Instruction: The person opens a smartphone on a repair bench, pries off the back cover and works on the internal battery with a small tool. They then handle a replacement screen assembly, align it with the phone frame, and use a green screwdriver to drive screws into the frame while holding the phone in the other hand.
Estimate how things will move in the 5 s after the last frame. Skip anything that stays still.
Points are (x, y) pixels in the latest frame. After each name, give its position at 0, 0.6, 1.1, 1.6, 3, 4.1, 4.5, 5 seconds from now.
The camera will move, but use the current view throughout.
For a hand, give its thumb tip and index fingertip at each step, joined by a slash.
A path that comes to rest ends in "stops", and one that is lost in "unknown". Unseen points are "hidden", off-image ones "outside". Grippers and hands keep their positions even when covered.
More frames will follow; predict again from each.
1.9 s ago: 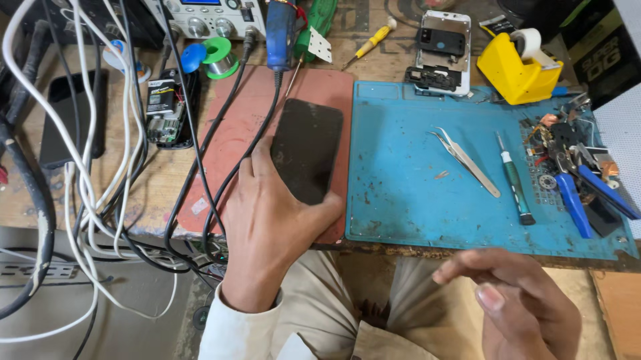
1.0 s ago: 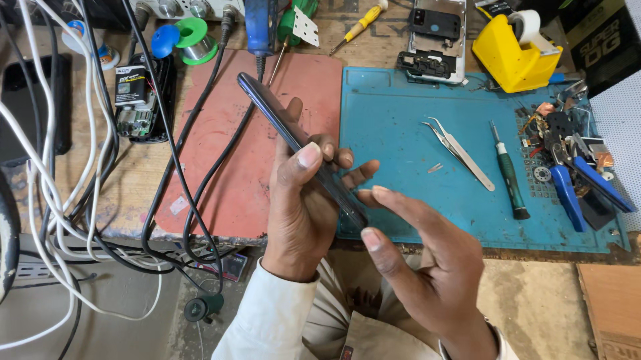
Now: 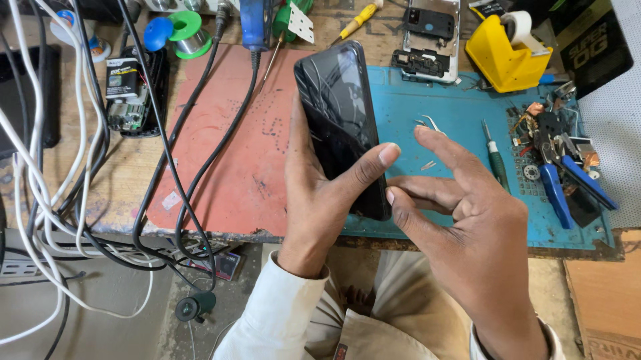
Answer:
black smartphone body: (344, 128) (363, 162) (324, 179) (333, 166) (322, 133) (354, 167) (349, 154) (317, 120)
left hand: (395, 148)/(338, 78) (402, 183)/(349, 97) (322, 235)/(349, 112) (321, 206)/(344, 89) (324, 136)/(303, 71) (354, 207)/(365, 93) (370, 180)/(355, 76) (351, 139)/(308, 56)
right hand: (394, 202)/(421, 133) (414, 121)/(447, 46) (404, 162)/(384, 127) (416, 146)/(409, 129) (350, 182)/(364, 133) (423, 127)/(405, 122) (418, 96)/(400, 93) (355, 188)/(348, 148)

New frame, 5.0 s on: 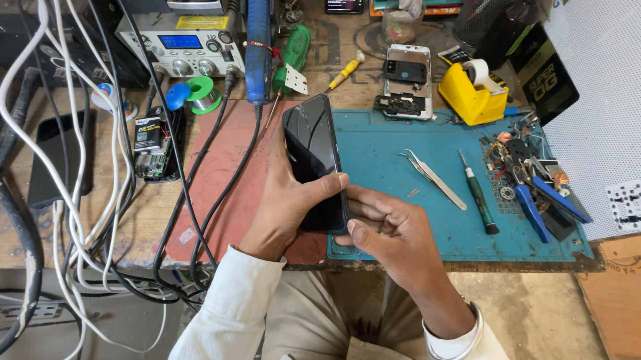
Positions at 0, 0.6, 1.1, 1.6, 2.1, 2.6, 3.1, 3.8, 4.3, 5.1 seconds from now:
black smartphone body: (316, 164) (317, 164) (329, 170) (338, 175) (327, 178) (298, 167) (283, 197) (286, 201) (294, 209) (306, 219)
black phone back cover: hidden hidden hidden hidden (356, 174) (329, 168) (345, 175) (328, 179) (326, 172) (326, 155)
left hand: (345, 179)/(305, 113) (339, 178)/(304, 114) (353, 186)/(303, 119) (361, 197)/(327, 115) (335, 202)/(319, 115) (293, 168)/(310, 142) (244, 189)/(280, 154) (255, 193)/(290, 166) (271, 213)/(281, 194) (244, 232)/(231, 205)
right hand: (352, 222)/(344, 186) (354, 208)/(353, 166) (356, 125)/(342, 98) (371, 113)/(360, 114) (378, 123)/(358, 122) (353, 213)/(349, 187) (385, 203)/(381, 180) (336, 181)/(347, 163) (362, 211)/(374, 183) (367, 243)/(371, 224)

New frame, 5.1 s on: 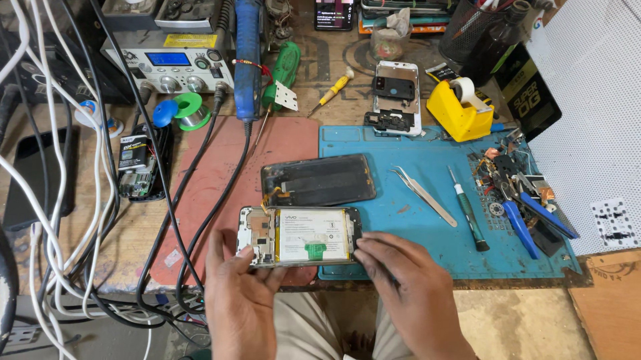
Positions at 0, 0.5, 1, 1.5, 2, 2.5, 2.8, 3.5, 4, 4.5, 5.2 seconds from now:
black smartphone body: (298, 236) (316, 239) (336, 229) (330, 228) (335, 233) (349, 227) (343, 227) (340, 228) stops
dark green precision screwdriver: (467, 210) (467, 210) (463, 209) (378, 189) (379, 204) (373, 193) (337, 180) (318, 171) (329, 172) (324, 173) (319, 171)
left hand: (234, 250)/(221, 222) (319, 274)/(236, 211) (340, 264)/(248, 192) (340, 265)/(251, 186) (345, 264)/(270, 174) (343, 267)/(265, 192) (340, 261)/(263, 197) (340, 262)/(268, 198) (340, 260)/(270, 199) (340, 259)/(273, 201) (341, 259)/(277, 202)
right hand: (361, 260)/(364, 240) (359, 269)/(373, 236) (469, 237)/(491, 231) (393, 224)/(404, 218) (394, 242)/(409, 237) (400, 203)/(416, 177) (360, 174)/(387, 146) (322, 183)/(341, 138) (330, 180)/(355, 139) (330, 182)/(354, 131) (326, 186)/(347, 130)

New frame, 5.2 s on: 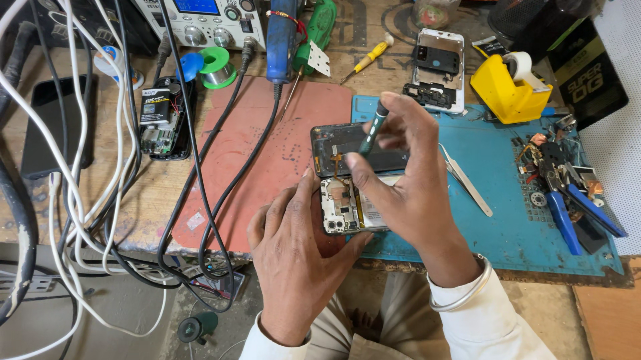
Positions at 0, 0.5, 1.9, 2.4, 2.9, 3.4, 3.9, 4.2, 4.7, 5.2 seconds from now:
black smartphone body: (367, 205) (368, 205) (383, 204) (384, 203) (384, 203) (377, 205) (379, 205) (372, 206) stops
dark green precision screwdriver: (370, 138) (369, 137) (501, 158) (551, 175) (521, 149) (422, 191) (429, 156) (408, 165) (400, 156) (401, 155)
curved metal tweezers: (466, 182) (466, 182) (454, 166) (500, 170) (519, 155) (424, 204) (419, 164) (401, 170) (393, 163) (393, 162)
right hand: (359, 159)/(395, 97) (357, 161)/(396, 101) (475, 167)/(493, 136) (512, 179)/(527, 174) (488, 140)/(488, 144) (393, 197)/(395, 185) (394, 173)/(395, 167) (377, 186)/(388, 169) (375, 181)/(388, 164) (374, 179)/(386, 164)

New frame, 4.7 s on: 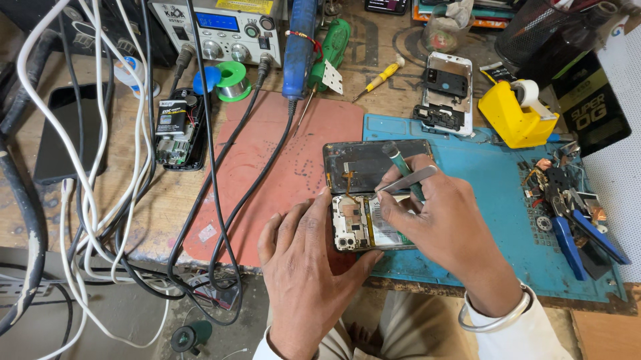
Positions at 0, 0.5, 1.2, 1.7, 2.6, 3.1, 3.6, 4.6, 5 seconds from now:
black smartphone body: (381, 222) (381, 223) (394, 222) stops
dark green precision screwdriver: (407, 174) (408, 173) (487, 163) (484, 220) (409, 228) (406, 226) (404, 224) (395, 226) (416, 218)
curved metal tweezers: (404, 182) (404, 181) (477, 175) (489, 200) stops
left hand: (377, 255)/(321, 189) (377, 256)/(321, 188) (379, 255)/(321, 190) (379, 255)/(322, 189) (378, 257)/(324, 191) (380, 255)/(323, 191) (379, 257)/(336, 200) (391, 244)/(367, 232) (385, 267)/(353, 221)
right hand: (382, 197)/(395, 182) (381, 195)/(393, 181) (455, 177)/(474, 165) (471, 237)/(480, 203) (397, 249)/(447, 214) (392, 243)/(439, 206) (396, 241)/(433, 197) (376, 246)/(417, 198) (400, 241)/(457, 184)

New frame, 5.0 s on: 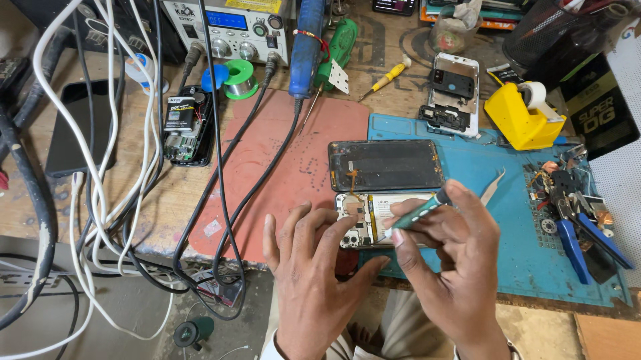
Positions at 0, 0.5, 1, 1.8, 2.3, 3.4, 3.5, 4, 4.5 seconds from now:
dark green precision screwdriver: (414, 215) (443, 210) (506, 205) (431, 191) (431, 185) (439, 191) (440, 192) (525, 203) (500, 223)
small metal connector bracket: hidden hidden hidden (365, 217) (365, 217) (373, 213) (374, 217) (388, 163) (380, 166)
left hand: (381, 263)/(351, 217) (372, 256)/(373, 244) (374, 181)/(382, 168) (354, 208)/(344, 193) (354, 206)/(346, 197) (374, 227)/(372, 214) (374, 231)/(375, 216) (382, 183)/(371, 182) (367, 201)/(346, 171)
right hand: (397, 238)/(454, 182) (431, 229)/(496, 169) (485, 216)/(579, 180) (413, 194)/(431, 181) (415, 188)/(433, 174) (420, 192)/(440, 178) (419, 192)/(441, 178) (501, 202)/(527, 184) (594, 286)/(600, 184)

